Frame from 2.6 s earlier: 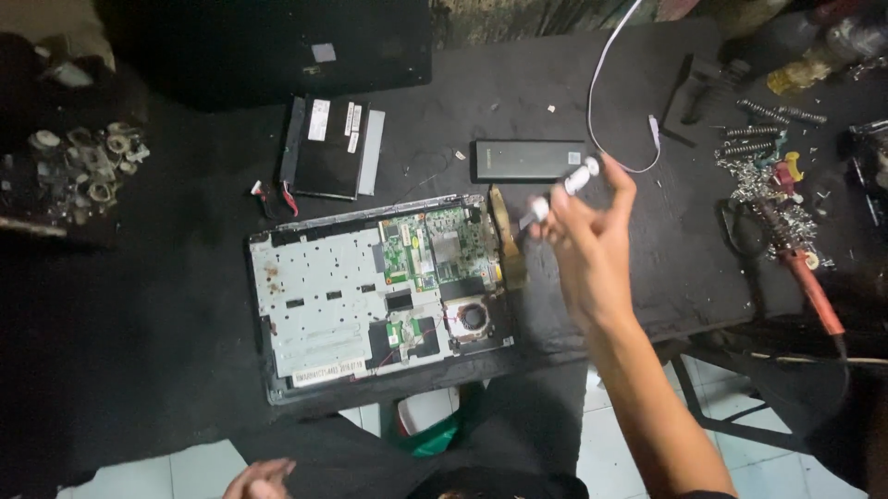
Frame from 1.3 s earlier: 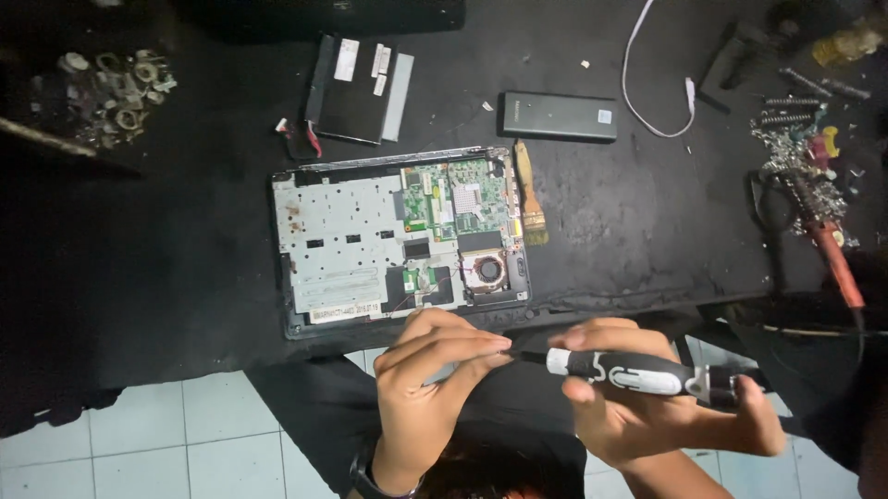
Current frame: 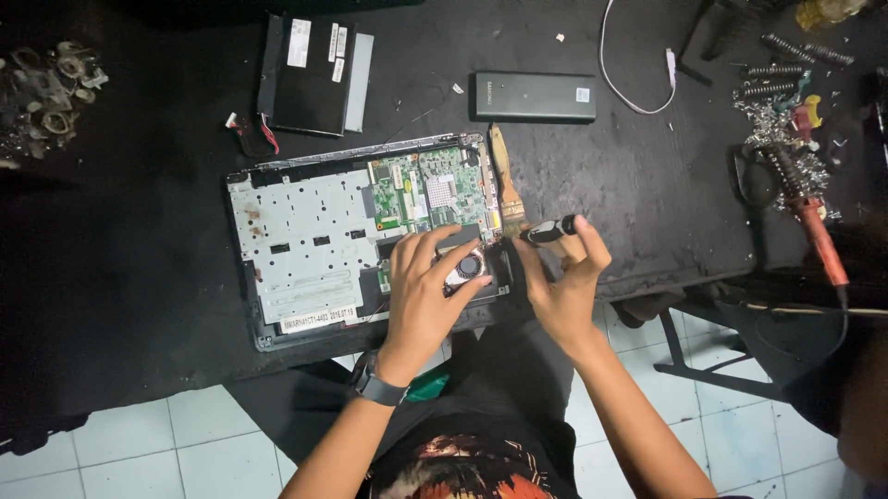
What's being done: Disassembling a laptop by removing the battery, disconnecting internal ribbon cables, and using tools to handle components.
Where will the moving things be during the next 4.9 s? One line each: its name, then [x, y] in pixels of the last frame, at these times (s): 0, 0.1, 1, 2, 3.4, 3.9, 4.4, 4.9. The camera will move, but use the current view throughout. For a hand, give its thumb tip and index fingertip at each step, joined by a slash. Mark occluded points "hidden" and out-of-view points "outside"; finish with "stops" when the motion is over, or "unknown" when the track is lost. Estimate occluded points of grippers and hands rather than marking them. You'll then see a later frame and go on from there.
black and white screwdriver: [548, 231] [541, 236] [511, 245] [516, 243] [513, 241] [511, 240] [515, 237] [613, 106]
right hand: [522, 245]/[579, 218] [514, 250]/[563, 227] [500, 251]/[532, 230] [507, 251]/[529, 233] [504, 252]/[527, 230] [505, 252]/[524, 230] [507, 254]/[527, 228] [575, 114]/[663, 87]

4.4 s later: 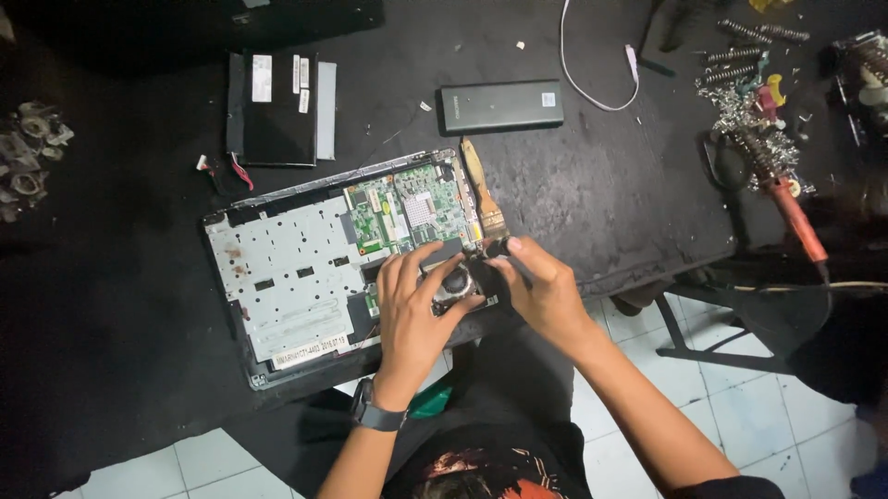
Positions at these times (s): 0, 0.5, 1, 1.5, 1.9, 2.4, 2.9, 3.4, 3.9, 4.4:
black and white screwdriver: [495, 248] [575, 111] [543, 73] [537, 72] [534, 70] [532, 69] [531, 67] [535, 68] [538, 63] [531, 65]
right hand: [490, 265]/[506, 239] [539, 123]/[620, 89] [514, 79]/[581, 56] [509, 78]/[576, 55] [504, 78]/[571, 53] [503, 78]/[569, 52] [501, 78]/[566, 53] [502, 77]/[570, 52] [507, 70]/[576, 46] [501, 74]/[568, 47]

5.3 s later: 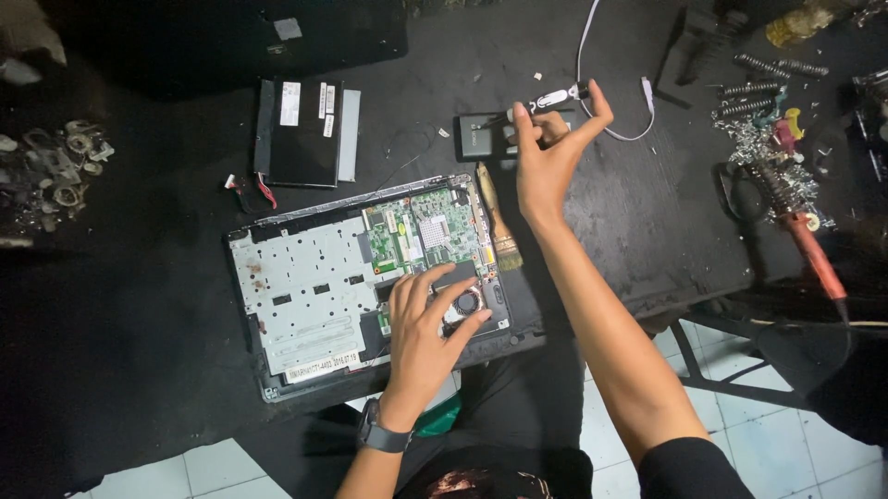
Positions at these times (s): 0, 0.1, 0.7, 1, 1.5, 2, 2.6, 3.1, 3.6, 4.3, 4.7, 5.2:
black and white screwdriver: [551, 100] [555, 101] [582, 295] [549, 362] [527, 467] [507, 453] [418, 361] [387, 328] [357, 362] [324, 395] [335, 385] [346, 359]
left hand: [485, 313]/[475, 283] [478, 310]/[472, 284] [488, 395]/[467, 340] [448, 427]/[445, 414] [424, 447]/[418, 429] [423, 426]/[421, 414] [375, 406]/[344, 367] [319, 383]/[263, 342] [323, 376]/[264, 336] [310, 388]/[258, 324] [325, 380]/[265, 321] [327, 378]/[262, 323]
right hand: [521, 108]/[586, 84] [522, 110]/[589, 86] [546, 321]/[638, 256] [501, 391]/[602, 327] [476, 442]/outside [464, 443]/outside [405, 372]/[444, 358] [389, 350]/[401, 312] [372, 373]/[364, 353] [366, 376]/[288, 422] [350, 371]/[320, 394] [361, 369]/[341, 351]

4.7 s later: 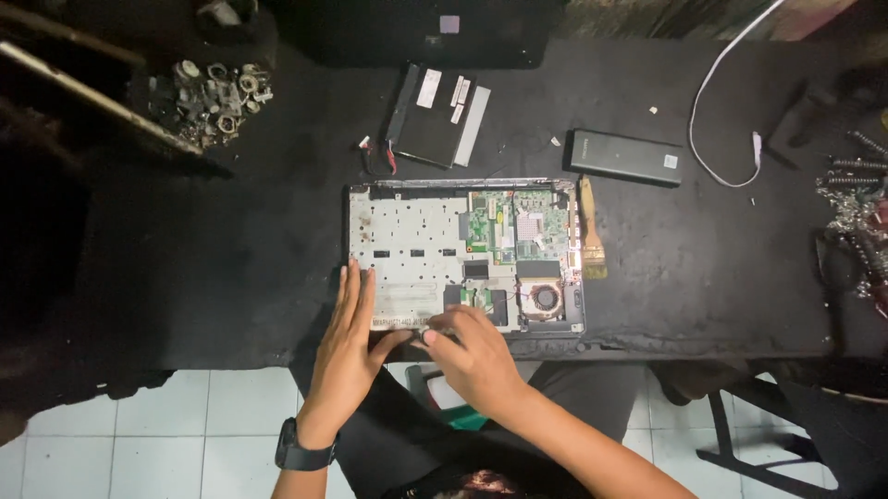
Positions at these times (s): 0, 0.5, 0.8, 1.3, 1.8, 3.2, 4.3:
right hand: [433, 331]/[427, 333] [437, 335]/[430, 310] [421, 344]/[412, 329] [417, 346]/[409, 331] [423, 348]/[411, 335] [432, 342]/[420, 326] [441, 341]/[422, 339]

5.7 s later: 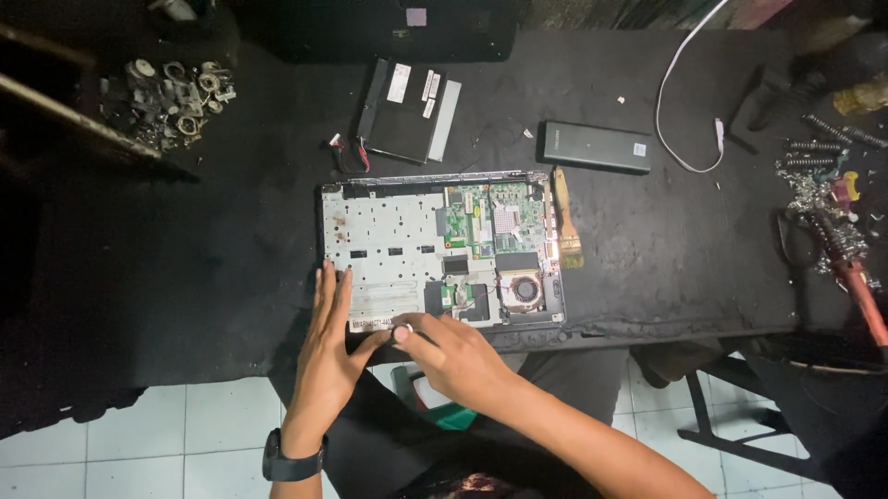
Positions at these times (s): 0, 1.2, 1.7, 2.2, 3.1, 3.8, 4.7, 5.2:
black and white screwdriver: [402, 331] [588, 231] stops
thin black antenna wire: [481, 140] [481, 140] [479, 136] [462, 170] [431, 229] stops
left hand: [387, 333]/[347, 267] [309, 420]/[295, 423] stops
right hand: [418, 336]/[400, 332] [599, 215]/[615, 188] [505, 129]/[494, 101] [506, 143]/[508, 141] [507, 255]/[503, 247] [503, 258]/[500, 253] stops

